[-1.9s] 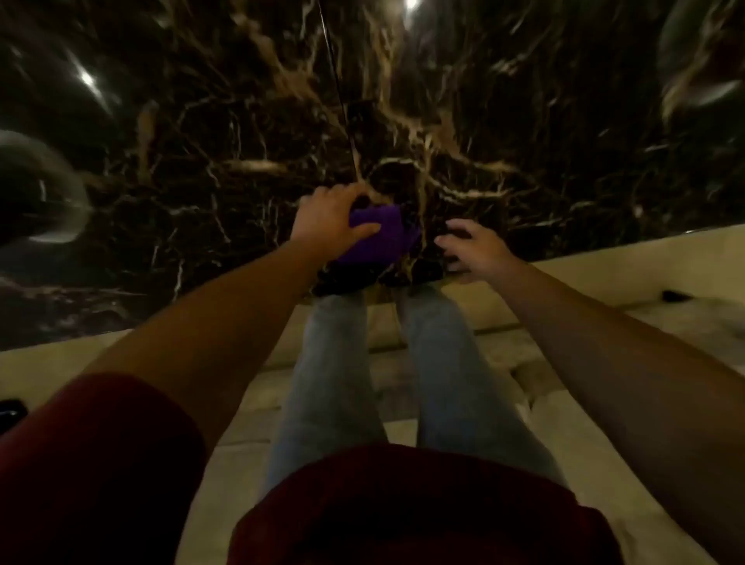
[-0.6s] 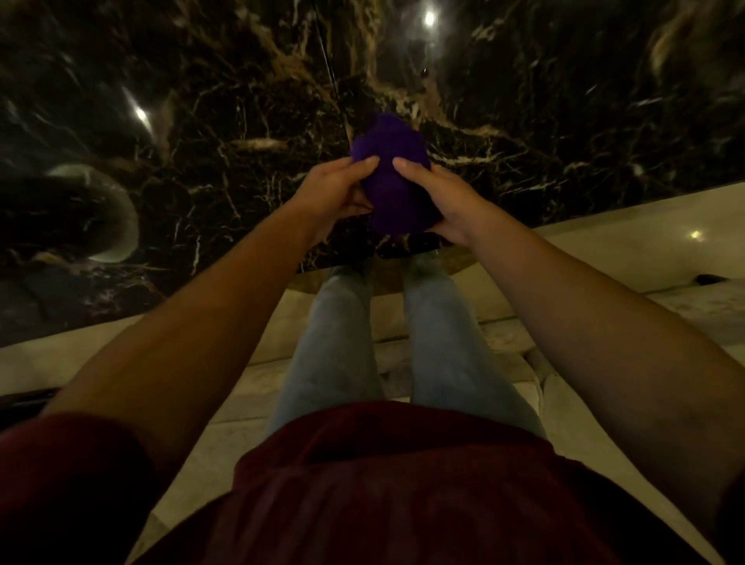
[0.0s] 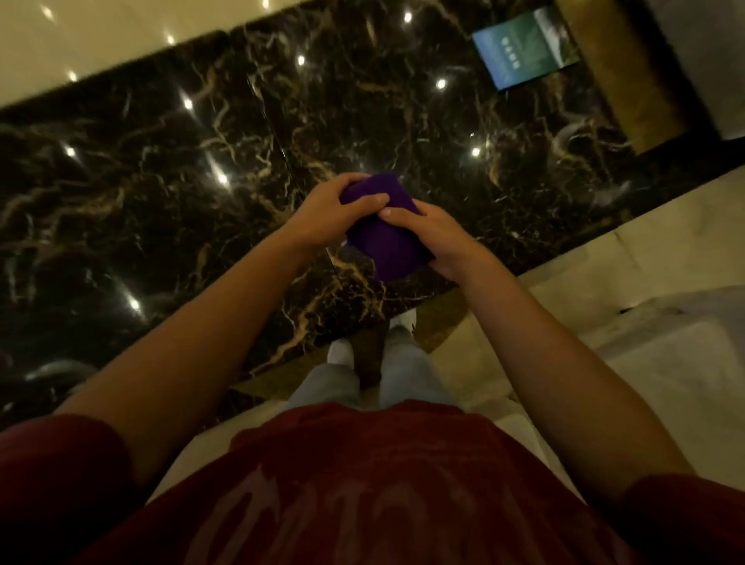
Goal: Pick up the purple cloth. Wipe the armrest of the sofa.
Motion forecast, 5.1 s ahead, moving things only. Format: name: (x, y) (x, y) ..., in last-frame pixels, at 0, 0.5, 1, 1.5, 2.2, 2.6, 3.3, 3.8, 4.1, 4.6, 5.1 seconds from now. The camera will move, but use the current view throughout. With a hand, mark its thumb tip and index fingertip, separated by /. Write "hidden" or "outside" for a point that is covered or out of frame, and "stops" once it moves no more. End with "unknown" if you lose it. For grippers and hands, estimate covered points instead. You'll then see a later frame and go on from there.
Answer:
purple cloth: (388, 227) (494, 224) outside outside outside outside outside outside outside outside outside
left hand: (385, 198)/(375, 182) (496, 182)/(486, 177) outside outside outside outside outside outside outside outside outside
right hand: (377, 214)/(376, 209) (496, 205)/(504, 164) outside outside outside outside outside outside outside outside outside

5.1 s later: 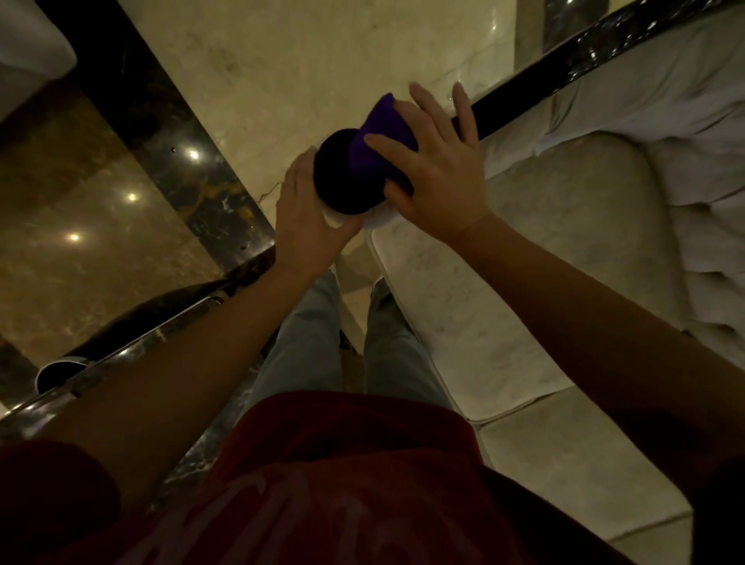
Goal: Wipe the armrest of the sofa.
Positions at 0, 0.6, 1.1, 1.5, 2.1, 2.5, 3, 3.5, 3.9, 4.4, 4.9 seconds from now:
purple cloth: (387, 142) (494, 60) (375, 129) (414, 124) outside (541, 17) outside outside outside outside outside
left hand: (365, 210)/(313, 158) (389, 194)/(327, 127) (375, 192)/(334, 124) (412, 161)/(376, 125) (503, 105)/(470, 86) (497, 78)/(459, 87) (543, 17)/(522, 50) outside/(576, 8) outside/(579, 10) outside/(587, 7) outside/(612, 4)
right hand: (388, 166)/(382, 130) (482, 82)/(501, 36) (369, 156)/(362, 114) (411, 146)/(406, 116) (614, 1)/outside (532, 49)/(522, 23) outside outside outside outside outside

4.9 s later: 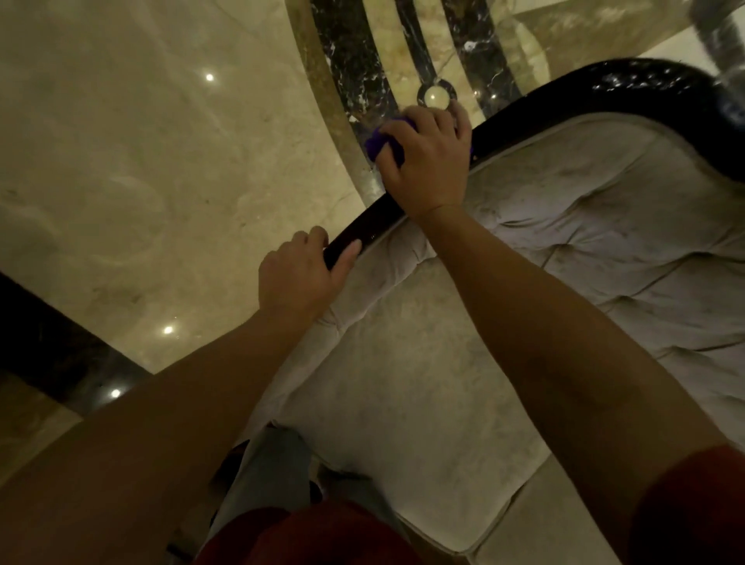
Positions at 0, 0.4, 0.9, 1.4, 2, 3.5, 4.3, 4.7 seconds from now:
purple cloth: (392, 142) (401, 151) (450, 114) (441, 131) (661, 28) (704, 44) outside (695, 55)
left hand: (351, 242)/(318, 246) (378, 271)/(360, 208) (376, 285)/(380, 229) (406, 247)/(420, 197) (434, 229)/(443, 172) (532, 167)/(528, 89) (570, 134)/(564, 61) (576, 136)/(567, 64)
right hand: (388, 142)/(391, 133) (399, 160)/(402, 138) (434, 119)/(448, 81) (431, 137)/(443, 108) (645, 41)/(673, 12) (687, 50)/(698, 25) outside (669, 54)/(699, 34)

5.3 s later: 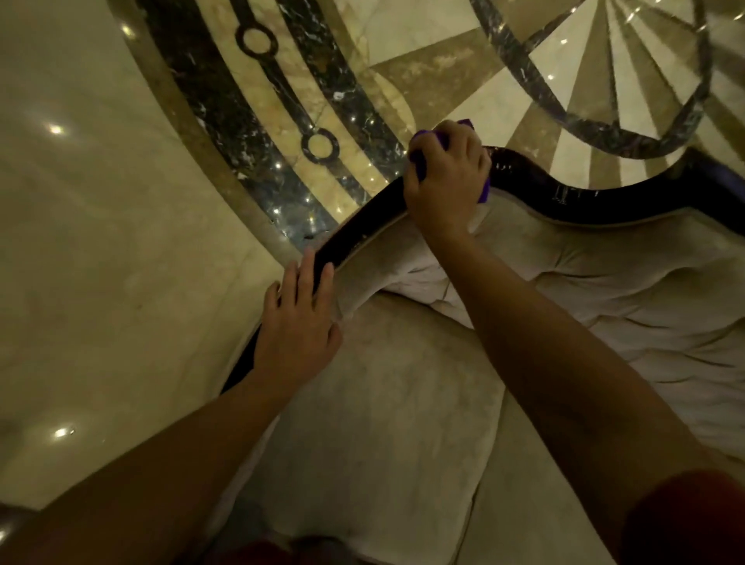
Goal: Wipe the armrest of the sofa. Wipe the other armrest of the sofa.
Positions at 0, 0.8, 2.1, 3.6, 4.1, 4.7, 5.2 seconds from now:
purple cloth: (447, 151) (294, 290) outside outside outside outside outside
left hand: (332, 320)/(319, 264) (272, 412)/(238, 356) outside outside outside outside outside
right hand: (410, 162)/(417, 150) (268, 320)/(272, 296) outside outside outside outside outside

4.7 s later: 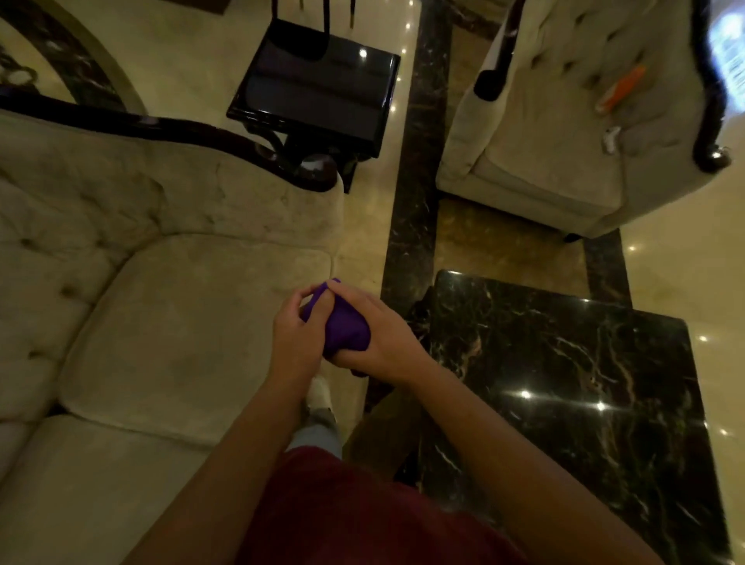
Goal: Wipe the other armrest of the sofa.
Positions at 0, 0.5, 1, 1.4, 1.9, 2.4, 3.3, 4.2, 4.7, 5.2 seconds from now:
purple cloth: (339, 320) (306, 192) (316, 138) (324, 121) (310, 159) (283, 149) (223, 132) (155, 118) (126, 119) (100, 114)
left hand: (324, 290)/(321, 281) (275, 176)/(284, 178) (263, 95)/(291, 124) (252, 143)/(254, 150) (255, 167)/(238, 170) (259, 172)/(237, 172) (221, 175)/(189, 163) (135, 142)/(95, 152) (137, 147)/(103, 150) (131, 152)/(98, 149)
right hand: (324, 357)/(332, 280) (304, 209)/(297, 172) (316, 148)/(298, 124) (320, 125)/(315, 108) (304, 171)/(304, 149) (271, 160)/(273, 140) (217, 146)/(210, 125) (154, 132)/(138, 115) (130, 135)/(107, 112) (98, 132)/(78, 110)

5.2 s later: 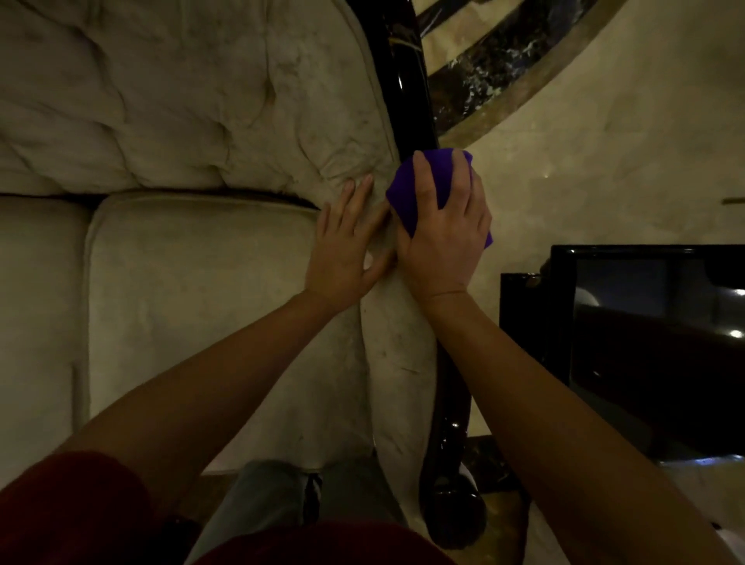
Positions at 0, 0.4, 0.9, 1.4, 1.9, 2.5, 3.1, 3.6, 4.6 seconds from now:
purple cloth: (433, 192) (431, 162) (409, 53) outside outside outside outside outside (419, 98)
left hand: (392, 242)/(380, 192) (349, 132)/(332, 56) (349, 123)/(332, 57) (283, 127)/(299, 67) outside outside outside outside outside
right hand: (399, 201)/(429, 156) (405, 167)/(423, 123) (377, 69)/(400, 14) outside outside outside outside outside (395, 89)/(449, 67)

